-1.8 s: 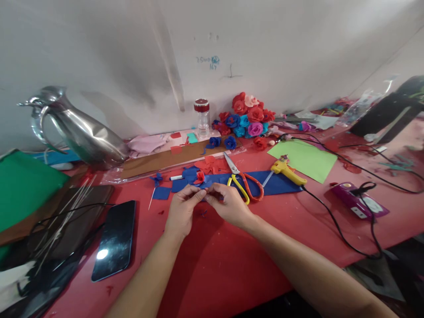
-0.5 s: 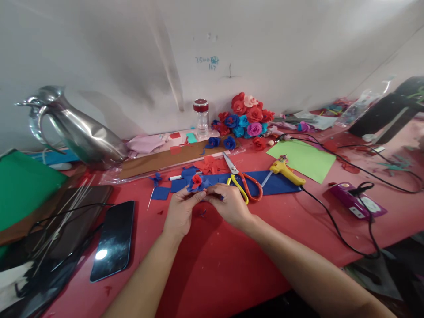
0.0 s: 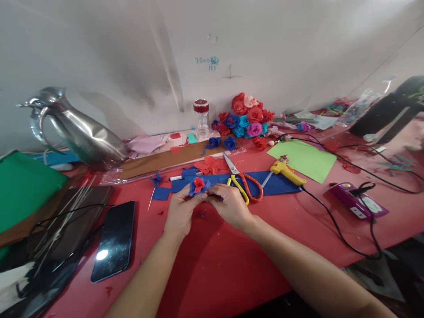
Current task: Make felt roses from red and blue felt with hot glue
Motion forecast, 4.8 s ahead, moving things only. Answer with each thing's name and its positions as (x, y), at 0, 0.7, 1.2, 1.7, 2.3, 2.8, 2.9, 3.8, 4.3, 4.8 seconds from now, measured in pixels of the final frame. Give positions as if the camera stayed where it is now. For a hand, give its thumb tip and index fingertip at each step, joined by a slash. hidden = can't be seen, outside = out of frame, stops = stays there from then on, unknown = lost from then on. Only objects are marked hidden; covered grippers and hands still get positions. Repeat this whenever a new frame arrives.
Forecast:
red and blue felt rose: (199, 186) (199, 186) (199, 186) (205, 193) (210, 197) (207, 194) (207, 194) (211, 190) (211, 191) (214, 195)
left hand: (208, 194)/(204, 190) (208, 195)/(204, 191) (209, 195)/(204, 192) (209, 195)/(204, 200) (211, 195)/(207, 202) (210, 193)/(207, 201) (210, 193)/(206, 200) (199, 193)/(203, 199) (201, 193)/(202, 201) (204, 196)/(210, 201)
right hand: (207, 197)/(201, 200) (207, 197)/(201, 200) (208, 197)/(201, 200) (211, 199)/(206, 203) (215, 202)/(212, 205) (215, 200)/(209, 204) (215, 200)/(209, 204) (208, 194)/(214, 193) (211, 195)/(212, 198) (219, 177)/(217, 183)

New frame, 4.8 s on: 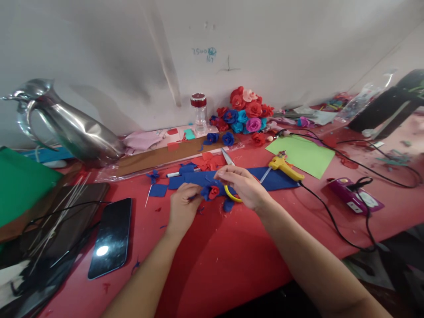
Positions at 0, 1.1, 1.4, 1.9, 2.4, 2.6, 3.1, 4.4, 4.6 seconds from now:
red and blue felt rose: (211, 192) (211, 197) (208, 196) (199, 191) (206, 195) (205, 195) (199, 189) (200, 185) (199, 185)
left hand: (201, 193)/(207, 198) (207, 195)/(210, 203) (208, 194)/(209, 200) (200, 190)/(202, 191) (200, 193)/(206, 195) (201, 193)/(206, 196) (203, 190)/(202, 191) stops
right hand: (216, 174)/(215, 180) (209, 184)/(214, 188) (218, 168)/(220, 180) (211, 175)/(217, 186) (213, 173)/(208, 187) (216, 172)/(208, 189) (217, 168)/(206, 187) (208, 182)/(210, 191) (208, 181)/(210, 192)

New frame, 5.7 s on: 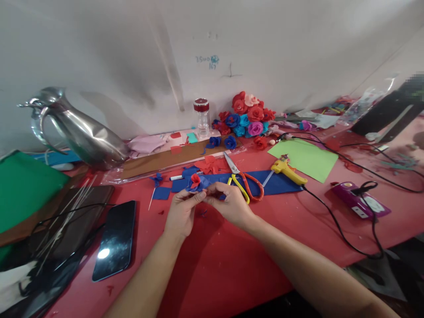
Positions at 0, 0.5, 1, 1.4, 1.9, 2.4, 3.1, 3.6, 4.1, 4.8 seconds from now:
red and blue felt rose: (195, 183) (197, 183) (198, 186) (200, 184) (200, 188) (193, 182) (193, 181) (195, 182) (186, 179) (186, 181)
scissors with yellow and red handles: (239, 179) (239, 179) (239, 179) (239, 179) (239, 179) (238, 177) (236, 178) (235, 177) (227, 169) (204, 198)
left hand: (209, 195)/(198, 193) (208, 196)/(199, 194) (210, 199)/(201, 193) (210, 197)/(203, 192) (211, 200)/(203, 193) (206, 192)/(198, 190) (205, 191)/(198, 189) (204, 189)/(200, 184) (195, 185)/(190, 180) (194, 186)/(188, 193)
right hand: (202, 198)/(205, 199) (202, 198)/(210, 201) (202, 200)/(205, 202) (203, 199)/(205, 201) (205, 200)/(204, 202) (225, 190)/(225, 183) (239, 191)/(240, 179) (237, 188)/(241, 174) (222, 189)/(225, 176) (201, 201)/(200, 202)

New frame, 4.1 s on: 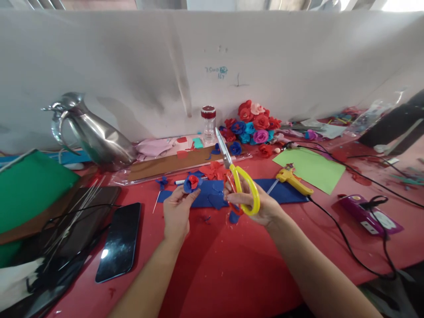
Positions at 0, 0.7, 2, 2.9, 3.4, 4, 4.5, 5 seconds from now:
red and blue felt rose: (192, 184) (192, 186) (187, 184) (187, 184) (186, 183) stops
scissors with yellow and red handles: (235, 177) (212, 206) (212, 205) (211, 205) (211, 204) (212, 204) (223, 185) (217, 166)
left hand: (200, 191)/(195, 185) (199, 191)/(193, 198) (196, 190)/(192, 194) (197, 189)/(193, 189) (197, 187)/(192, 186) (196, 187)/(191, 182) (193, 187)/(190, 182) (192, 186)/(190, 185)
right hand: (228, 197)/(230, 183) (208, 208)/(204, 208) (206, 210)/(203, 209) (207, 205)/(204, 211) (207, 204)/(206, 211) (209, 202)/(206, 209) (218, 191)/(220, 184) (223, 170)/(216, 162)

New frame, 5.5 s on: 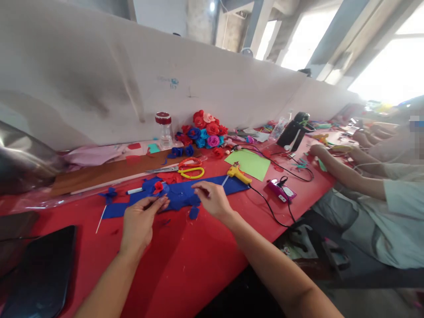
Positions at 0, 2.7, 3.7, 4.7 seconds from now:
red and blue felt rose: (158, 189) (119, 203) (109, 199) (150, 199)
yellow hot glue gun: (237, 174) (202, 176) (200, 179) (211, 172)
blue felt petal piece: (114, 210) hidden (115, 215) (162, 224)
left hand: (168, 197)/(162, 197) (116, 213)/(114, 214) (120, 203)/(116, 204) (160, 217)/(155, 211)
right hand: (197, 188)/(188, 188) (203, 180)/(200, 178) (202, 184)/(198, 178) (198, 178)/(198, 177)

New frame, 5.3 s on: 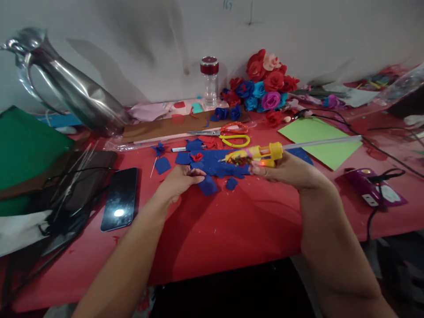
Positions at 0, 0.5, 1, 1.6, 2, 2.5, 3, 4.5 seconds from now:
red and blue felt rose: (197, 161) (206, 164) (207, 165) (210, 168) (210, 167) (209, 168) (205, 163) (190, 149)
yellow hot glue gun: (260, 155) (233, 183) (229, 183) (231, 181) (236, 178) (257, 152) (285, 146) (294, 147)
blue felt petal piece: (208, 185) (209, 187) (209, 187) (210, 187) (210, 188) (210, 187) (214, 175) (220, 142)
right hand: (246, 168)/(246, 166) (233, 198)/(235, 195) (229, 198)/(229, 195) (231, 197)/(232, 194) (236, 193)/(234, 188) (249, 162)/(250, 158) (270, 150)/(269, 139) (223, 142)/(223, 147)

